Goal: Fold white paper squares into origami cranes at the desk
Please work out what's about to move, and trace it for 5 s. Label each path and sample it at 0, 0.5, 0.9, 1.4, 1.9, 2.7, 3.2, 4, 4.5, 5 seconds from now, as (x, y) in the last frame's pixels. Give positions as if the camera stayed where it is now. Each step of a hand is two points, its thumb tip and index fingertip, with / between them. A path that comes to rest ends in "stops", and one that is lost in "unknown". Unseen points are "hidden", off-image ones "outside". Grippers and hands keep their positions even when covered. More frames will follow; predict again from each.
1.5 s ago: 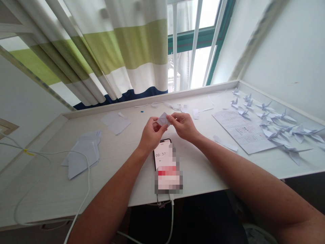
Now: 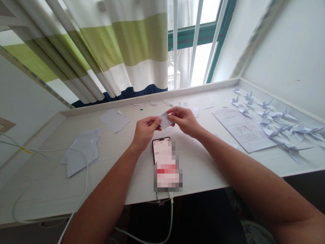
left hand: (164, 117)/(163, 118) (163, 118)/(163, 117) (165, 119)/(165, 120) (167, 120)/(168, 121) (165, 117)/(165, 121) (168, 118)/(167, 123) (169, 119)/(166, 123) (164, 116)/(167, 119) (170, 123)/(169, 129) (168, 120)/(169, 125)

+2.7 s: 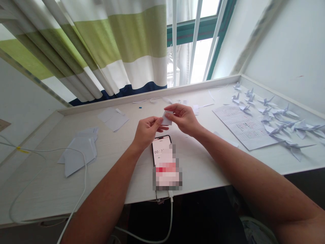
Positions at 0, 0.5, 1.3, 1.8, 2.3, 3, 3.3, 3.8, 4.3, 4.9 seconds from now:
small folded white origami paper: (167, 119) (167, 119) (167, 118) (169, 119) (166, 113) (165, 118) (164, 117) (161, 112) (163, 112) (159, 111)
left hand: (167, 116)/(166, 121) (168, 117)/(166, 121) (163, 114)/(166, 117) (169, 121)/(169, 127) (168, 118)/(169, 123) (163, 117)/(162, 119) (161, 115)/(161, 118) (158, 112)/(157, 115) (160, 113)/(160, 117) (162, 113)/(161, 119)
right hand: (164, 114)/(164, 111) (163, 115)/(164, 113) (166, 111)/(165, 109) (164, 114)/(163, 111) (163, 113)/(164, 116) (161, 119)/(162, 121) (160, 119)/(161, 118) (159, 118)/(161, 123) (159, 117)/(163, 123) (161, 114)/(165, 118)

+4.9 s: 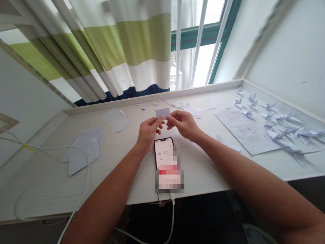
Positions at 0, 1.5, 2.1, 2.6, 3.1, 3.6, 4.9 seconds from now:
small folded white origami paper: (162, 113) (164, 120) (165, 123) (164, 119) (167, 121) (169, 123) (169, 126)
left hand: (166, 116)/(164, 121) (166, 117)/(162, 114) (166, 118)/(162, 118) (164, 116)/(160, 115) (169, 119)/(164, 118) (171, 120)/(165, 120) (173, 123)/(170, 126)

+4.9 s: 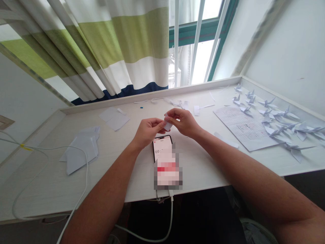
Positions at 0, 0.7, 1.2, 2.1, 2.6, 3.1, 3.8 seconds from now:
left hand: (171, 121)/(168, 124) (172, 125)/(169, 125) (171, 123)/(168, 125) (173, 127)/(167, 126) (172, 124)/(170, 126) (172, 123)/(169, 126) (164, 119)/(165, 119)
right hand: (164, 118)/(166, 118) (165, 114)/(167, 119) (165, 116)/(166, 119) (162, 119)/(165, 122) (162, 117)/(166, 121) (161, 121)/(165, 123) (168, 106)/(166, 118)

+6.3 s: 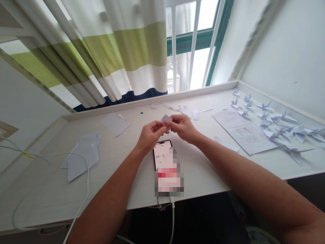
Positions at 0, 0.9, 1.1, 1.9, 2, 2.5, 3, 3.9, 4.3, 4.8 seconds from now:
small folded white origami paper: (166, 121) (165, 121) (165, 122) (161, 122) (161, 122) (162, 124) (163, 124) (163, 126) stops
left hand: (170, 125)/(168, 126) (156, 116)/(160, 120) (165, 121)/(163, 122) (161, 119)/(160, 120) (161, 119)/(158, 117) (163, 123)/(158, 125) (164, 122)/(162, 120) (166, 123)/(163, 120) (165, 124)/(163, 123) (164, 122)/(161, 119)
right hand: (162, 120)/(168, 128) (161, 121)/(167, 127) (161, 122)/(167, 129) (162, 120)/(165, 120) (162, 123)/(164, 116) (161, 123)/(166, 123) (162, 122)/(163, 120) (162, 122)/(162, 119) (162, 122)/(164, 123) (161, 124)/(163, 121)

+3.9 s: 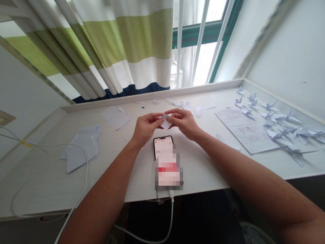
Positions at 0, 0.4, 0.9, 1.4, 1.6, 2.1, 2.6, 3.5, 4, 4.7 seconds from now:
left hand: (169, 118)/(166, 114) (168, 119)/(165, 118) (167, 117)/(164, 114) (169, 117)/(164, 113) (169, 118)/(166, 117) (165, 114)/(164, 116) (165, 116)/(164, 118) (168, 120)/(163, 116) (164, 118)/(162, 115) (162, 117)/(160, 116)
right hand: (165, 117)/(165, 114) (165, 117)/(167, 118) (164, 119)/(165, 115) (164, 118)/(167, 118) (165, 118)/(167, 118) (165, 116)/(166, 118) (166, 117)/(166, 120) (164, 119)/(167, 123) (165, 121)/(164, 119) (163, 125)/(160, 122)

